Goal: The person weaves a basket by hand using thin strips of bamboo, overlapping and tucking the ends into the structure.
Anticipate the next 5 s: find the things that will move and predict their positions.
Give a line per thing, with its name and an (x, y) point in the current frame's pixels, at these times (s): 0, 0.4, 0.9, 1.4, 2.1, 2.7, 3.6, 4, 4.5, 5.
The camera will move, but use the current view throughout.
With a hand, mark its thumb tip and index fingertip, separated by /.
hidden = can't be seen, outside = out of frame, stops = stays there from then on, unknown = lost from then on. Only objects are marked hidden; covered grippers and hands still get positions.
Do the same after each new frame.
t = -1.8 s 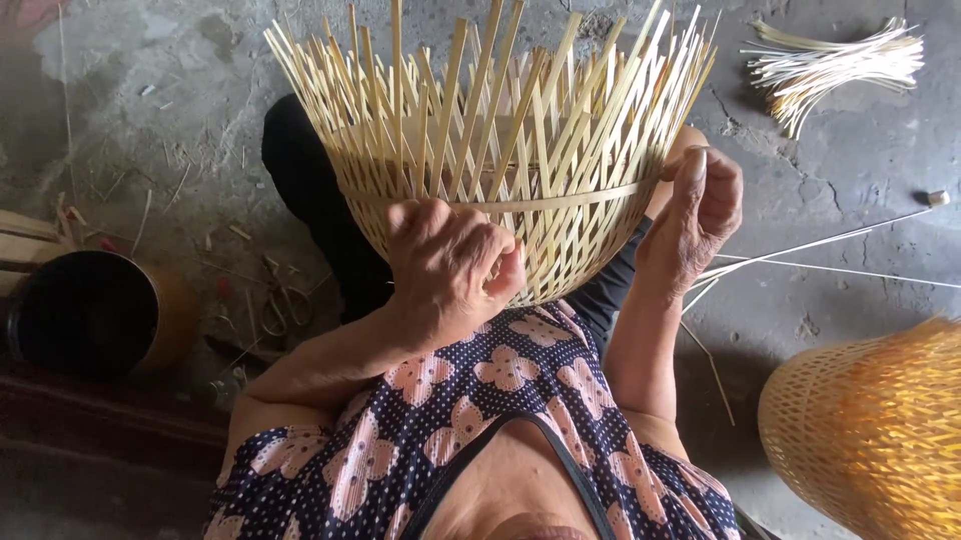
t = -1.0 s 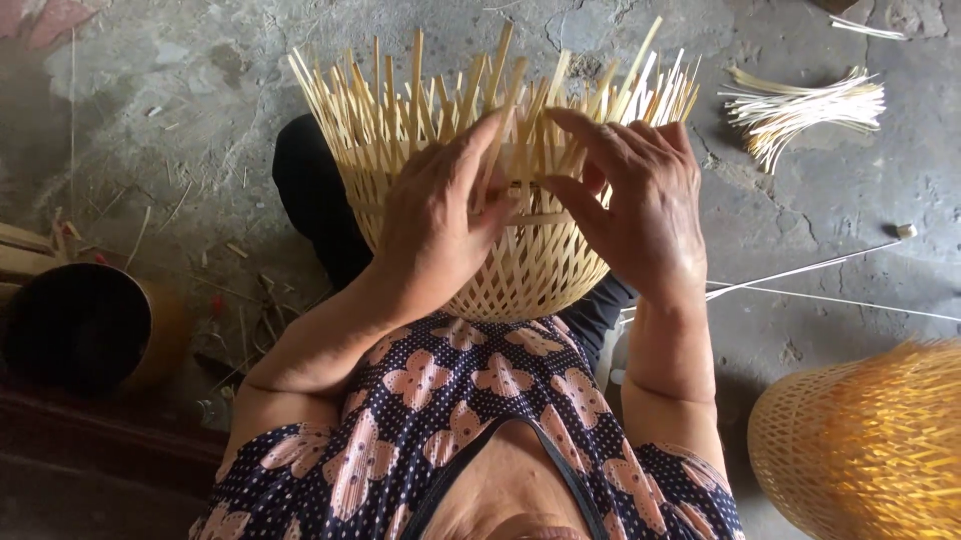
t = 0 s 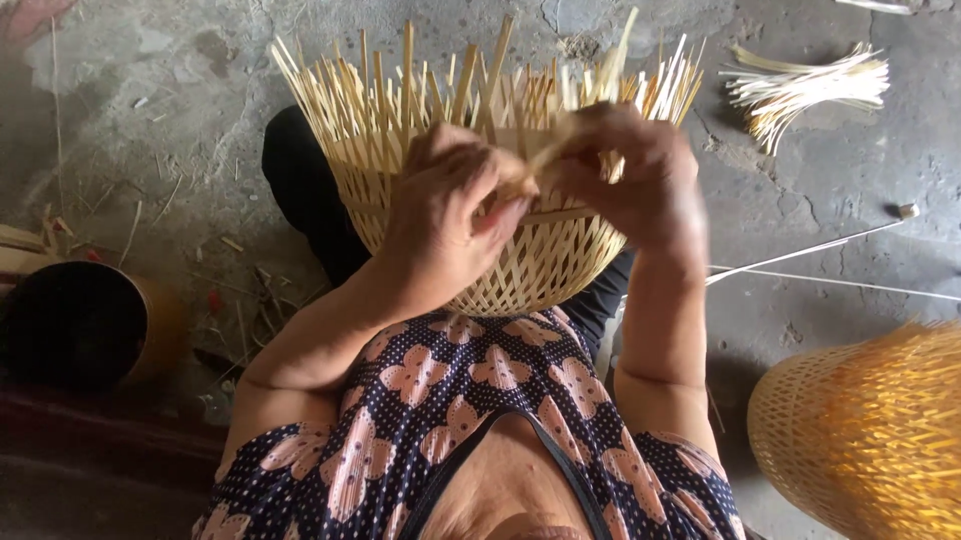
partly woven pale bamboo basket: (486, 180) (491, 183) (496, 185) (495, 184) (493, 183) (492, 184) (482, 185) (487, 184) (510, 183) (494, 189)
left hand: (535, 205)/(521, 197) (543, 200)/(539, 153) (537, 205)/(531, 131) (534, 203)/(536, 164) (530, 203)/(525, 165) (541, 186)/(532, 179) (549, 198)/(552, 147) (559, 194)/(534, 171) (548, 216)/(542, 220) (549, 229)/(538, 214)
right hand: (559, 159)/(565, 134) (604, 207)/(606, 190) (597, 219)/(603, 203) (593, 215)/(607, 202) (596, 211)/(607, 196) (670, 155)/(676, 157) (612, 184)/(615, 181) (613, 163)/(620, 162) (538, 188)/(568, 150) (546, 180)/(572, 185)

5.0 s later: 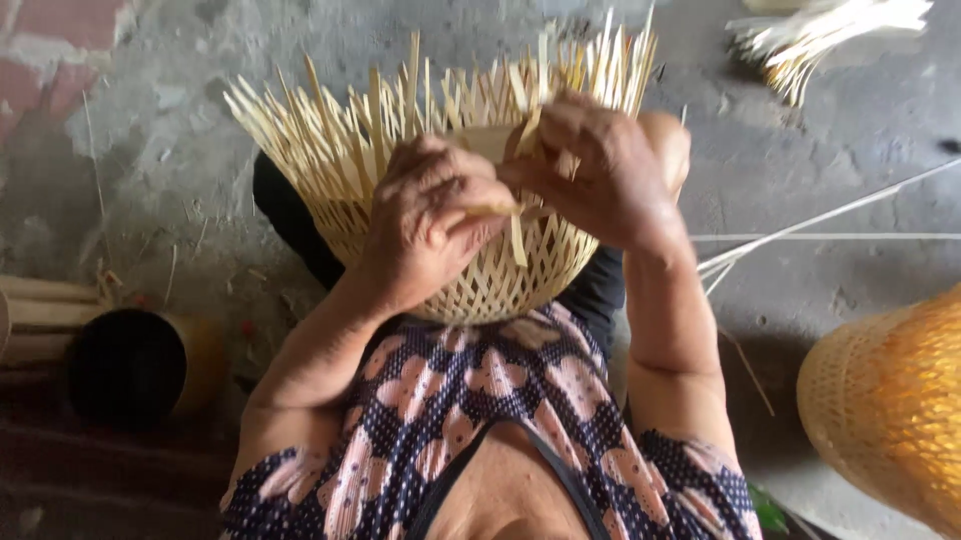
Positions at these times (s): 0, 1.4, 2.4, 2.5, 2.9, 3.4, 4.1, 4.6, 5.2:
left hand: (520, 214)/(501, 202) (512, 206)/(496, 202) (512, 207)/(497, 186) (514, 210)/(501, 181) (512, 185)/(522, 154) (528, 193)/(526, 128) (490, 201)/(504, 220) (488, 209)/(508, 235) (518, 218)/(508, 200)
right hand: (510, 162)/(540, 162) (512, 182)/(533, 174) (634, 144)/(645, 132) (605, 157)/(612, 144) (560, 178)/(570, 158) (554, 174)/(557, 134) (527, 190)/(532, 166) (508, 192)/(507, 161) (527, 181)/(547, 178)

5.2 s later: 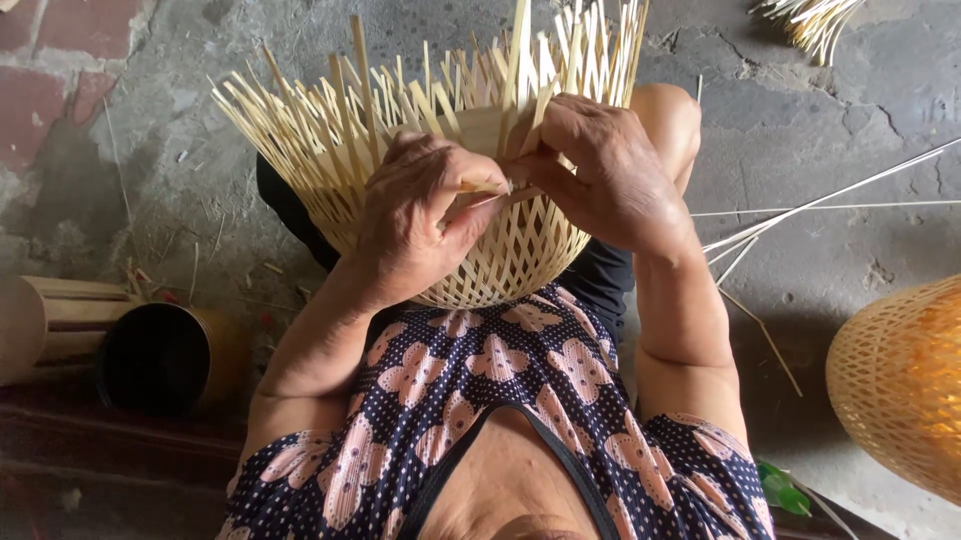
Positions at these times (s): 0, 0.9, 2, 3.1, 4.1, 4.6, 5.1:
partly woven pale bamboo basket: (447, 171) (444, 175) (442, 181) (457, 178) (445, 170) (442, 171) (427, 175)
left hand: (510, 202)/(493, 183) (515, 199)/(513, 192) (492, 195)/(493, 206) (510, 173)/(510, 123) (352, 215)/(341, 220) (470, 232)/(450, 250) (437, 157)/(362, 101)
right hand: (517, 163)/(538, 158) (513, 180)/(521, 168) (518, 183)/(518, 166) (659, 88)/(682, 34) (640, 78)/(659, 30) (635, 82)/(639, 49) (575, 104)/(575, 100)

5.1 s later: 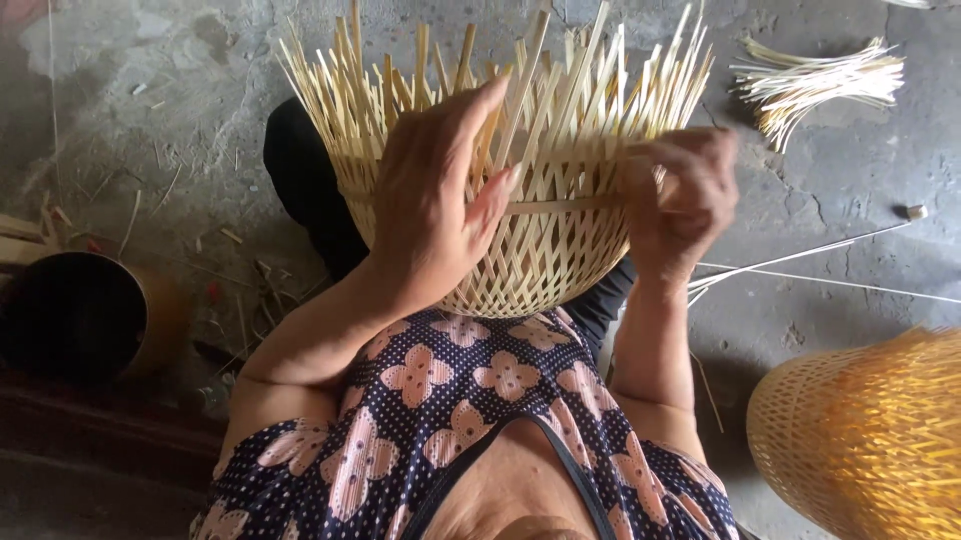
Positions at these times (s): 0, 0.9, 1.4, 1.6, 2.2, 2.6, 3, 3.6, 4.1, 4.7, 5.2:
left hand: (514, 163)/(485, 90) (537, 174)/(507, 174) (539, 188)/(510, 184) (531, 195)/(514, 201) (545, 199)/(529, 195) (526, 190)/(499, 186) (529, 192)/(500, 173) (529, 195)/(514, 201) (544, 188)/(534, 123) (544, 185)/(531, 181) (541, 182)/(539, 149)
right hand: (638, 154)/(640, 150) (561, 151)/(578, 143) (584, 145)/(591, 132) (516, 183)/(542, 146) (534, 185)/(559, 165) (549, 173)/(548, 157) (553, 194)/(555, 182) (560, 171)/(574, 162) (569, 188)/(577, 179) (609, 151)/(610, 149) (640, 163)/(649, 167)

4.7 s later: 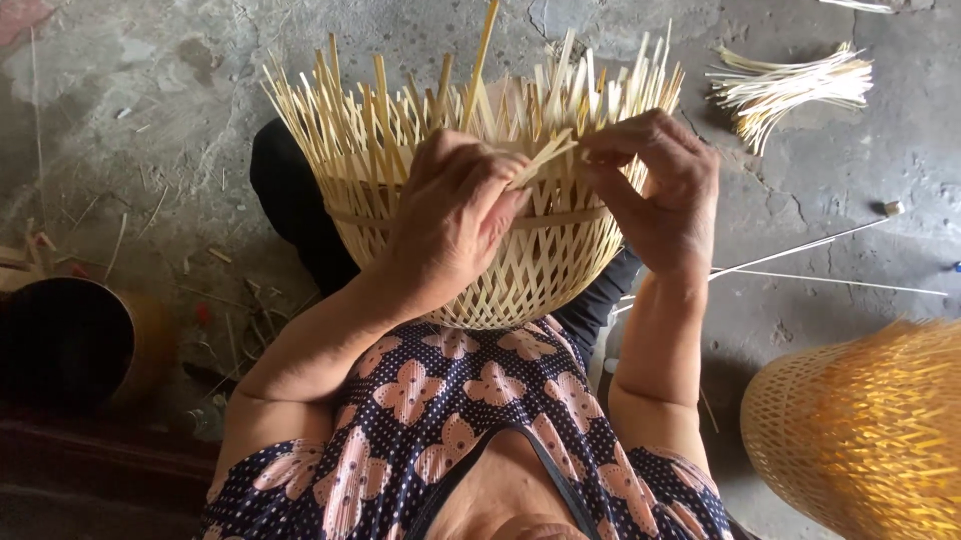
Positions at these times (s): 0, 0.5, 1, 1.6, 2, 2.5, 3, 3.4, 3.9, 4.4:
left hand: (532, 189)/(518, 186) (529, 186)/(525, 155) (539, 180)/(550, 149) (531, 195)/(535, 142) (534, 198)/(540, 162) (537, 200)/(551, 176) (545, 211)/(547, 145) (551, 217)/(554, 178) (558, 206)/(558, 193) (561, 226)/(583, 153)
right hand: (594, 153)/(595, 151) (626, 163)/(635, 167) (566, 170)/(589, 126) (565, 190)/(604, 162) (591, 169)/(607, 159) (549, 197)/(559, 162) (611, 217)/(623, 210) (611, 208)/(617, 194) (609, 193)/(609, 185) (623, 197)/(626, 182)

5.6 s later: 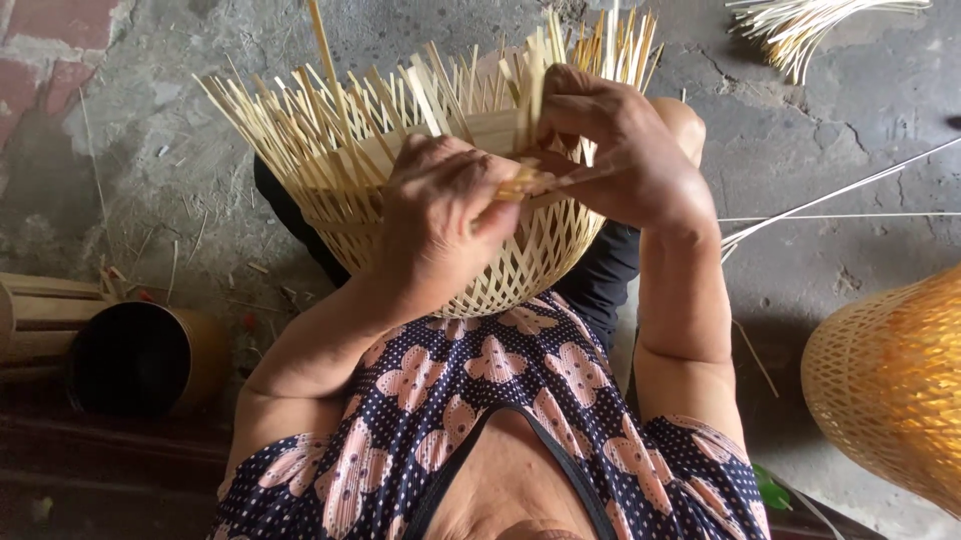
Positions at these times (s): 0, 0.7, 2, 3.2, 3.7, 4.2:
partly woven pale bamboo basket: (444, 177) (441, 183) (445, 181) (449, 175) (479, 172) (471, 176)
left hand: (512, 187)/(507, 184) (508, 197)/(496, 183) (530, 173)/(535, 154) (510, 161)/(467, 97) (210, 167)/(256, 136) (294, 188)/(309, 155)
right hand: (519, 166)/(529, 152) (534, 186)/(534, 181) (566, 177)/(566, 170) (569, 127)/(585, 104) (700, 91)/(693, 61) (681, 111)/(694, 55)

